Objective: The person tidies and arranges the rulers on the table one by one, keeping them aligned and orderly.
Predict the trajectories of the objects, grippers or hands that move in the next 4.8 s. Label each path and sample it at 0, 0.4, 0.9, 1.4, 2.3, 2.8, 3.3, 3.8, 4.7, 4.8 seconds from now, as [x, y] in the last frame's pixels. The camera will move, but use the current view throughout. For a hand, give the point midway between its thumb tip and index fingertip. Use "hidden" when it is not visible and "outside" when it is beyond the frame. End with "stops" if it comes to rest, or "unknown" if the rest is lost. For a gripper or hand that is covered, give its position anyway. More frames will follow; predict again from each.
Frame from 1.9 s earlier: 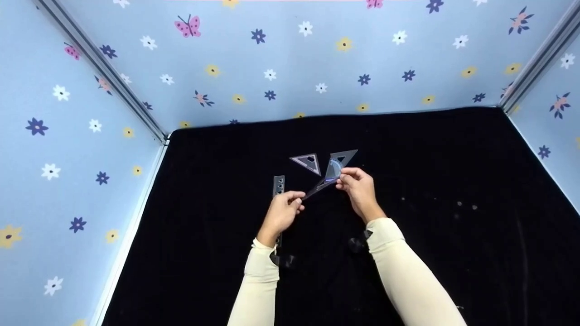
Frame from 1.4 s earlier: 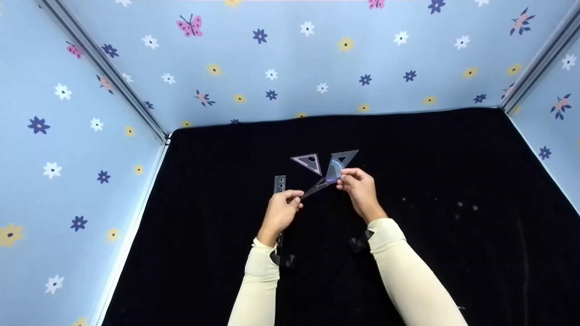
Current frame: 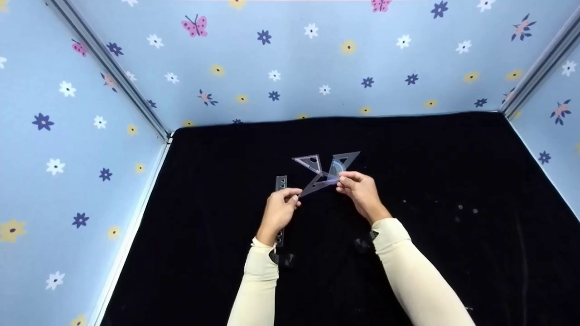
long clear purple 30-60 set square: [320, 184] [320, 184] [322, 186] [326, 189] [327, 201] [326, 211] [325, 216] [324, 218] [323, 226] [322, 226]
left hand: [293, 190] [292, 190] [292, 189] [294, 192] [293, 205] [291, 213] [289, 218] [287, 219] [286, 225] [286, 225]
right hand: [332, 173] [333, 176] [335, 181] [339, 187] [339, 199] [339, 208] [337, 215] [337, 218] [335, 226] [334, 227]

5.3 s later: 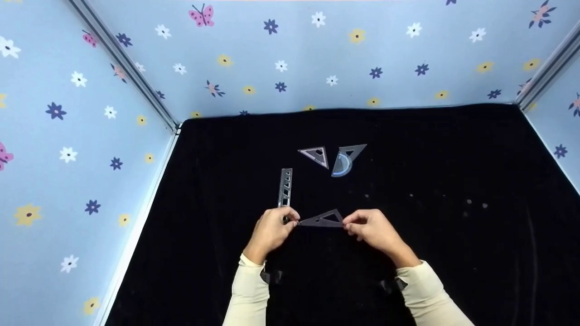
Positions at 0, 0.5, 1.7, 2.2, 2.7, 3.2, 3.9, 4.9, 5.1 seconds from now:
left hand: [291, 217] [290, 219] [289, 215] [288, 214] [280, 206] stops

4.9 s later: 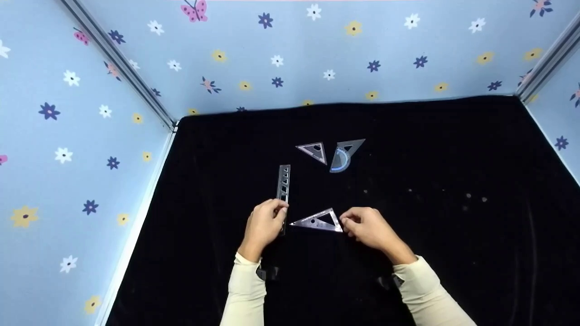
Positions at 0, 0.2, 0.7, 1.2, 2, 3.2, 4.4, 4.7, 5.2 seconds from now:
left hand: [281, 203] [281, 203] [284, 204] [284, 204] [283, 202] [284, 189] [292, 176] [289, 172] [292, 160]
right hand: [335, 217] [335, 217] [335, 217] [335, 217] [335, 217] [332, 210] [325, 165] stops

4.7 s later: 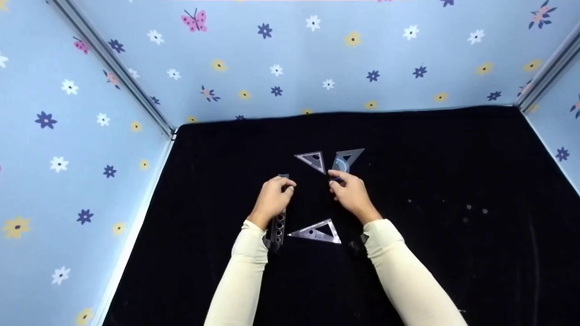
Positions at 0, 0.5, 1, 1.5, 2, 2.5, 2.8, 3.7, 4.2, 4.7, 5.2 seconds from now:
small pink-edged 45-degree set square: [314, 160] [314, 160] [314, 160] [314, 160] [314, 160] [313, 160] [310, 161] [309, 169] [309, 170] [308, 176] [309, 178]
left hand: [287, 182] [290, 169] [289, 162] [289, 157] [290, 155] [287, 152] [285, 152] [284, 161] [287, 164] [287, 174] [289, 180]

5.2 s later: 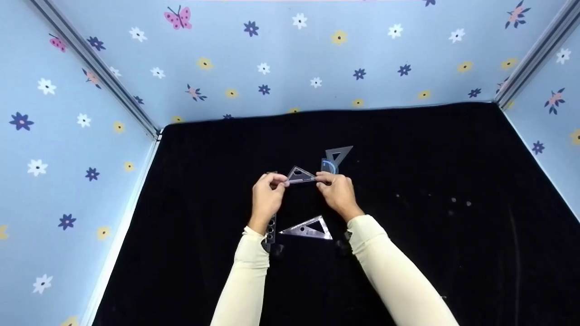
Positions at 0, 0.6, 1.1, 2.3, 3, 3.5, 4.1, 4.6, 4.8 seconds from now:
small pink-edged 45-degree set square: [299, 176] [300, 175] [299, 176] [311, 178] [319, 184] [324, 187] [328, 192] [337, 195] [342, 196]
left hand: [279, 178] [280, 179] [276, 179] [286, 183] [292, 185] [298, 187] [301, 190] [310, 194] [313, 194]
right hand: [310, 176] [310, 176] [311, 173] [324, 175] [332, 183] [336, 189] [341, 197] [350, 200] [354, 200]

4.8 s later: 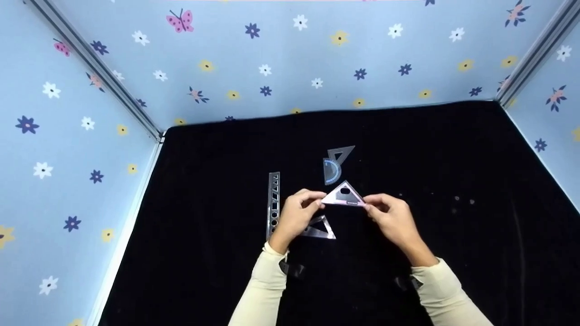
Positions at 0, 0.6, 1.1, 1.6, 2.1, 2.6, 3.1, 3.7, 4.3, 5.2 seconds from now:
small pink-edged 45-degree set square: [344, 196] [353, 202] [354, 208] [359, 214] [360, 221] [360, 227] stops
left hand: [316, 194] [325, 202] [328, 209] [330, 216] [331, 224] [331, 229] [334, 228] stops
right hand: [357, 199] [367, 205] [369, 210] [371, 215] [373, 222] [373, 226] [372, 227] [372, 226] [372, 226] [373, 222]

